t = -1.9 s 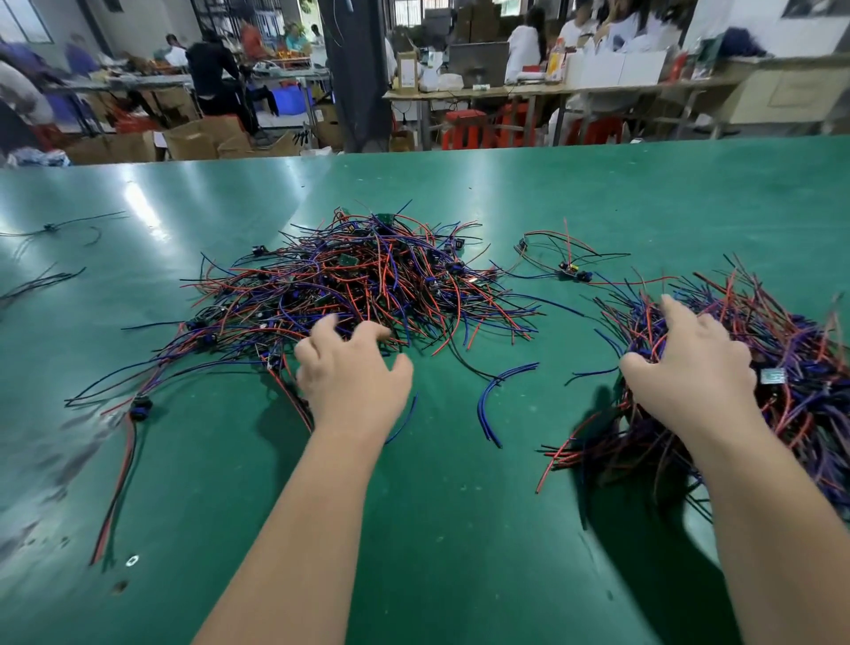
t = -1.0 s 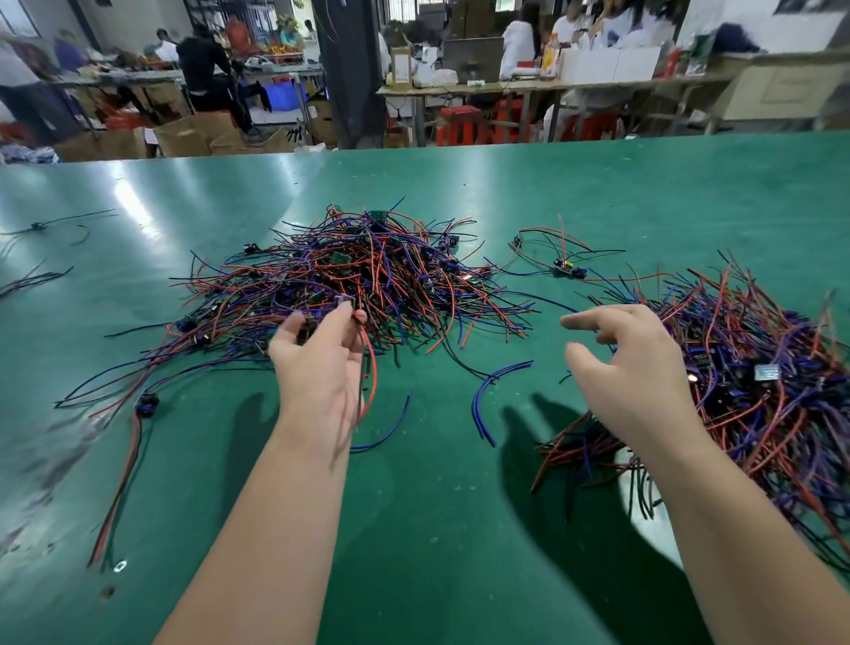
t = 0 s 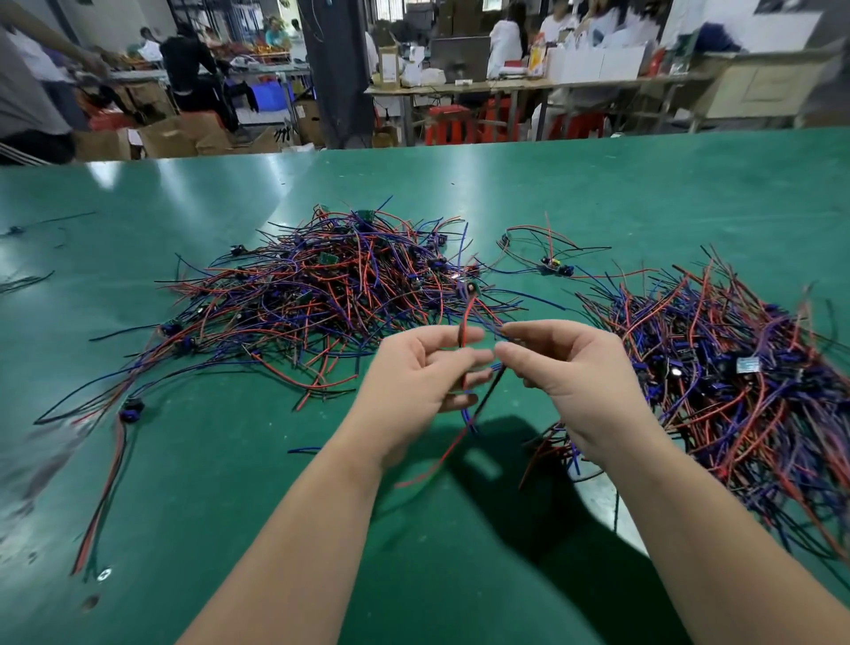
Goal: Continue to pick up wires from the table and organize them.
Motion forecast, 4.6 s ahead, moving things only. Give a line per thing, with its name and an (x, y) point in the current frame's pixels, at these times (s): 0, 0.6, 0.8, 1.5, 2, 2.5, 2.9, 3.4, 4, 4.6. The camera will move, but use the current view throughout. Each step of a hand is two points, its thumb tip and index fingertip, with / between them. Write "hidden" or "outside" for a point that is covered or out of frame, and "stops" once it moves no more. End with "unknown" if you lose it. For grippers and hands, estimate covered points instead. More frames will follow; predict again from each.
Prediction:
small circuit board with red, black and blue wires: (483, 356) (544, 339) (519, 356) (511, 376) (557, 447) (520, 359) (495, 335) (509, 393) (481, 381) hidden
left hand: (476, 350)/(486, 337) (357, 328)/(357, 377) (382, 297)/(360, 353) (529, 395)/(527, 398) (563, 461)/(560, 461) (526, 351)/(532, 355) (515, 352)/(492, 355) (528, 409)/(523, 408) (500, 374)/(493, 382) (352, 335)/(349, 317)
right hand: (492, 349)/(499, 329) (543, 324)/(533, 322) (518, 344)/(509, 337) (503, 360)/(509, 367) (606, 298)/(621, 306) (561, 334)/(573, 321) (516, 328)/(509, 336) (507, 354)/(521, 374) (561, 318)/(566, 307) (630, 328)/(664, 298)

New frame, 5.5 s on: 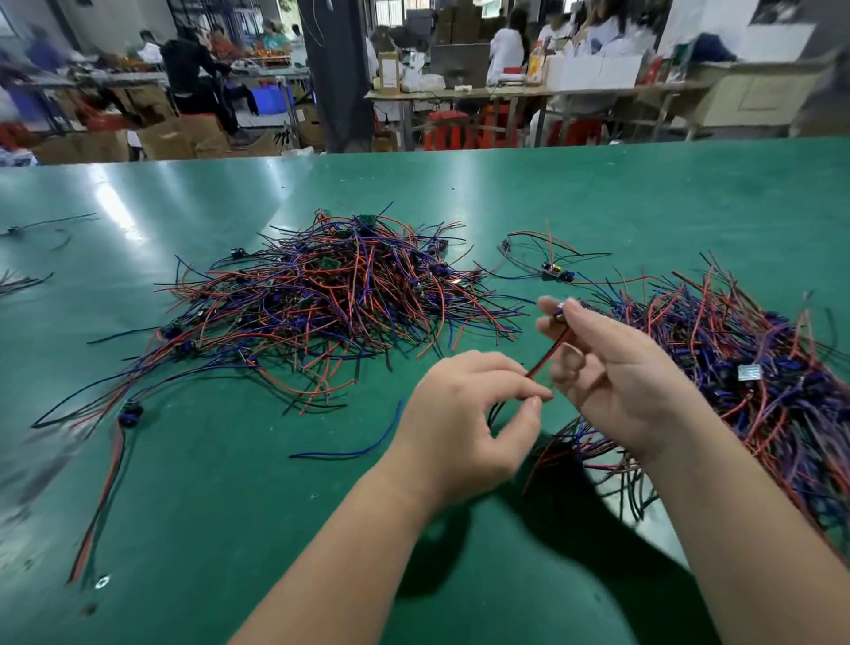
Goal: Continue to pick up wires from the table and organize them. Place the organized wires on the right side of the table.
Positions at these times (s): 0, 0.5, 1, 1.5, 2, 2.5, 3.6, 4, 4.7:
small circuit board with red, black and blue wires: (563, 317) (513, 372) (556, 428) (493, 326) (564, 332) (551, 434) hidden hidden hidden
left hand: (534, 397)/(547, 393) (536, 393)/(513, 364) (568, 441)/(555, 434) (487, 319)/(514, 321) (510, 334)/(532, 339) (559, 442)/(554, 456) (325, 366)/(309, 346) (313, 308)/(292, 296) (346, 345)/(348, 347)
right hand: (568, 303)/(539, 304) (506, 351)/(517, 353) (636, 274)/(649, 299) (536, 355)/(538, 331) (558, 315)/(548, 323) (599, 296)/(586, 314) (629, 324)/(639, 299) (588, 318)/(580, 296) (544, 341)/(528, 337)

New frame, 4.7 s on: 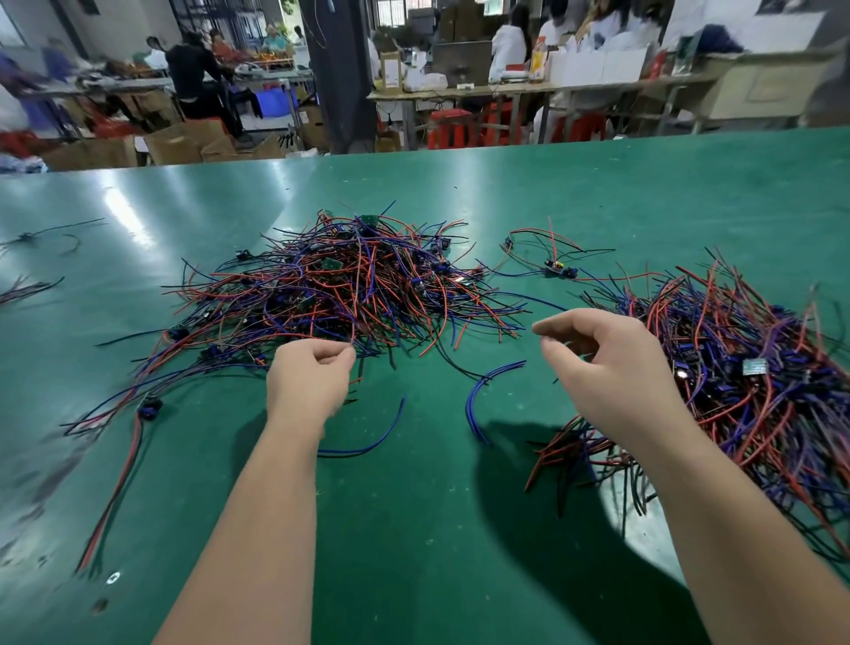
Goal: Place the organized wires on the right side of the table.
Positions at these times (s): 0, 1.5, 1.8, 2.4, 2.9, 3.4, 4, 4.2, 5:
small circuit board with red, black and blue wires: hidden (487, 312) (481, 321) (510, 354) (511, 358) (527, 405) (461, 333) (438, 313) (460, 331)
left hand: (349, 344)/(351, 346) (448, 315)/(468, 288) (468, 339)/(473, 298) (498, 376)/(515, 339) (469, 359)/(509, 339) (534, 392)/(553, 420) (470, 322)/(472, 323) (432, 304)/(452, 320) (483, 327)/(478, 331)
right hand: (545, 338)/(529, 333) (499, 363)/(493, 338) (490, 373)/(478, 350) (517, 333)/(517, 334) (512, 340)/(515, 334) (574, 295)/(584, 299) (500, 385)/(493, 356) (515, 378)/(485, 347) (494, 339)/(490, 337)

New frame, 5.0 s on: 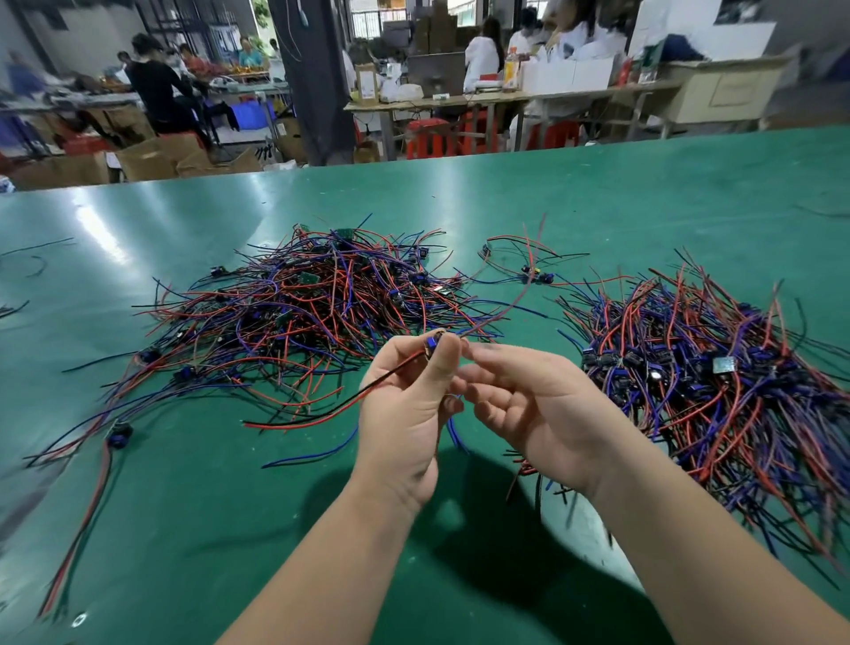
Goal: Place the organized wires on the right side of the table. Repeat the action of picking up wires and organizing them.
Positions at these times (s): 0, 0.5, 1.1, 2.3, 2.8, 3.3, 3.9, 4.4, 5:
small circuit board with red, black and blue wires: (433, 344) (502, 365) (510, 419) hidden hidden hidden hidden hidden hidden
small circuit board with red, black and blue wires: hidden hidden hidden hidden (240, 309) (517, 323) (516, 440) (501, 410) (529, 368)
left hand: (455, 340)/(452, 344) (483, 385)/(503, 342) (534, 431)/(520, 437) (280, 391)/(240, 379) (273, 314)/(203, 302) (485, 373)/(491, 349) (531, 449)/(516, 457) (507, 416)/(505, 422) (501, 405)/(516, 388)
right hand: (468, 351)/(464, 349) (520, 344)/(516, 343) (513, 383)/(520, 387) (629, 306)/(644, 278) (538, 337)/(532, 312) (528, 315)/(506, 298) (550, 306)/(546, 319) (559, 322)/(550, 317) (519, 322)/(505, 337)

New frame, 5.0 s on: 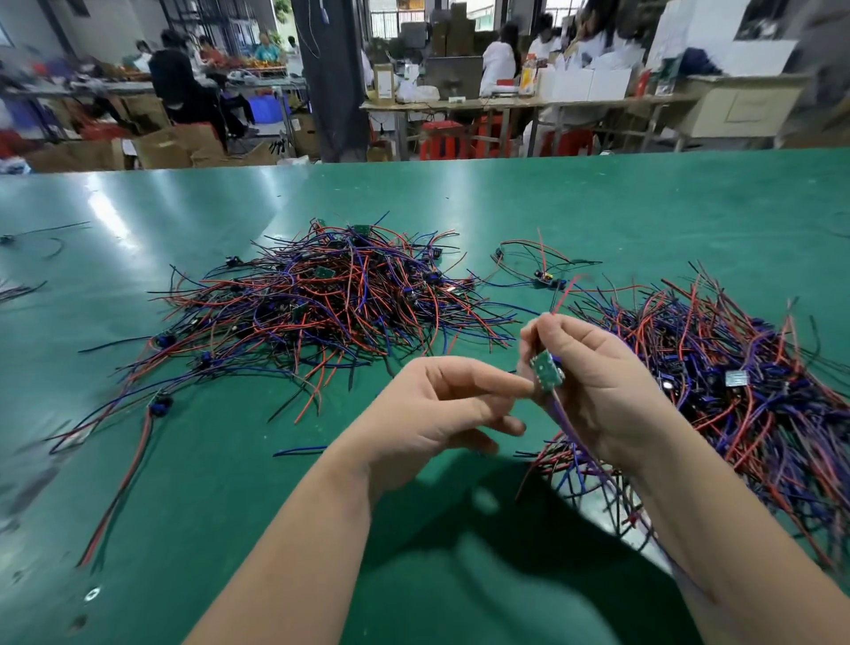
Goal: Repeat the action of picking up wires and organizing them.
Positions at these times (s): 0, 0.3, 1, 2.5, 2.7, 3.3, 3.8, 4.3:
small circuit board with red, black and blue wires: (546, 370) (512, 402) (481, 401) hidden hidden hidden hidden hidden
left hand: (516, 405)/(533, 389) (535, 404)/(531, 422) (493, 377)/(501, 394) (345, 328)/(345, 321) (362, 376)/(336, 357) (344, 298)/(359, 306) (313, 352)/(297, 348) (301, 273)/(306, 282)
right hand: (538, 323)/(523, 338) (493, 361)/(511, 382) (536, 316)/(545, 314) (563, 345)/(561, 324) (551, 350)/(547, 332) (538, 349)/(523, 345) (525, 358)/(515, 360) (523, 358)/(513, 358)

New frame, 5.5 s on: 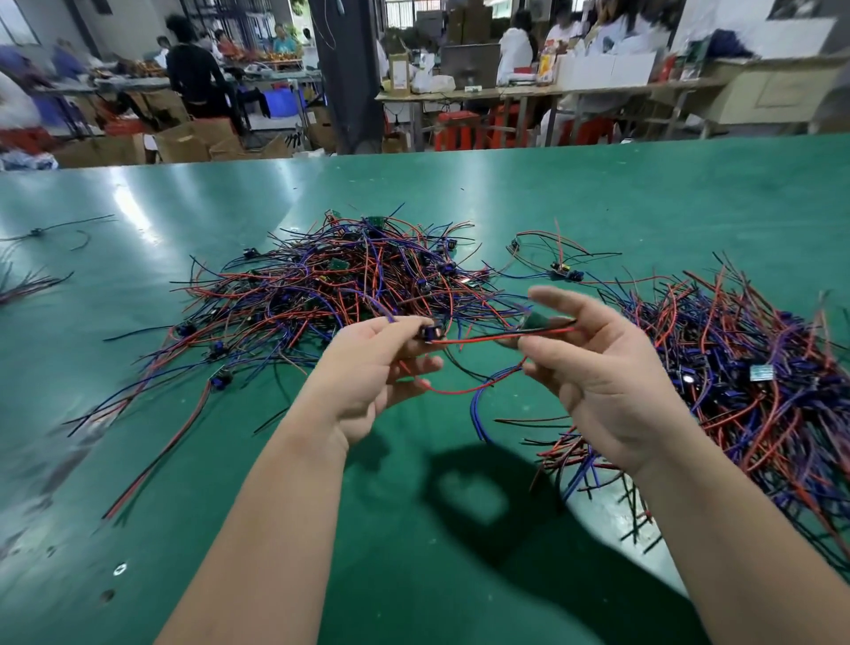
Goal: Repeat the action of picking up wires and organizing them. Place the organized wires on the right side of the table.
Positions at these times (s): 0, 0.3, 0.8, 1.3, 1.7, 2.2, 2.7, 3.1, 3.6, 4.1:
small circuit board with red, black and blue wires: (534, 323) (625, 270) (559, 298) (485, 374) (528, 374) (526, 387) (548, 426) (540, 414) (546, 440) (484, 313)
small circuit board with red, black and blue wires: (429, 332) (379, 332) hidden hidden hidden (389, 393) (389, 393) (389, 393) (389, 393) hidden
left hand: (423, 316)/(434, 324) (369, 308)/(395, 321) (482, 323)/(496, 322) (498, 331)/(508, 344) (525, 366)/(538, 363) (538, 384)/(544, 393) (553, 435)/(559, 443) (546, 422)/(548, 433) (548, 448)/(546, 448) (497, 311)/(487, 307)
right hand: (523, 353)/(523, 293) (623, 284)/(632, 241) (571, 315)/(559, 274) (509, 358)/(492, 341) (547, 320)/(533, 327) (513, 343)/(516, 329) (615, 282)/(599, 284) (527, 359)/(521, 343) (619, 294)/(589, 302) (526, 375)/(518, 351)

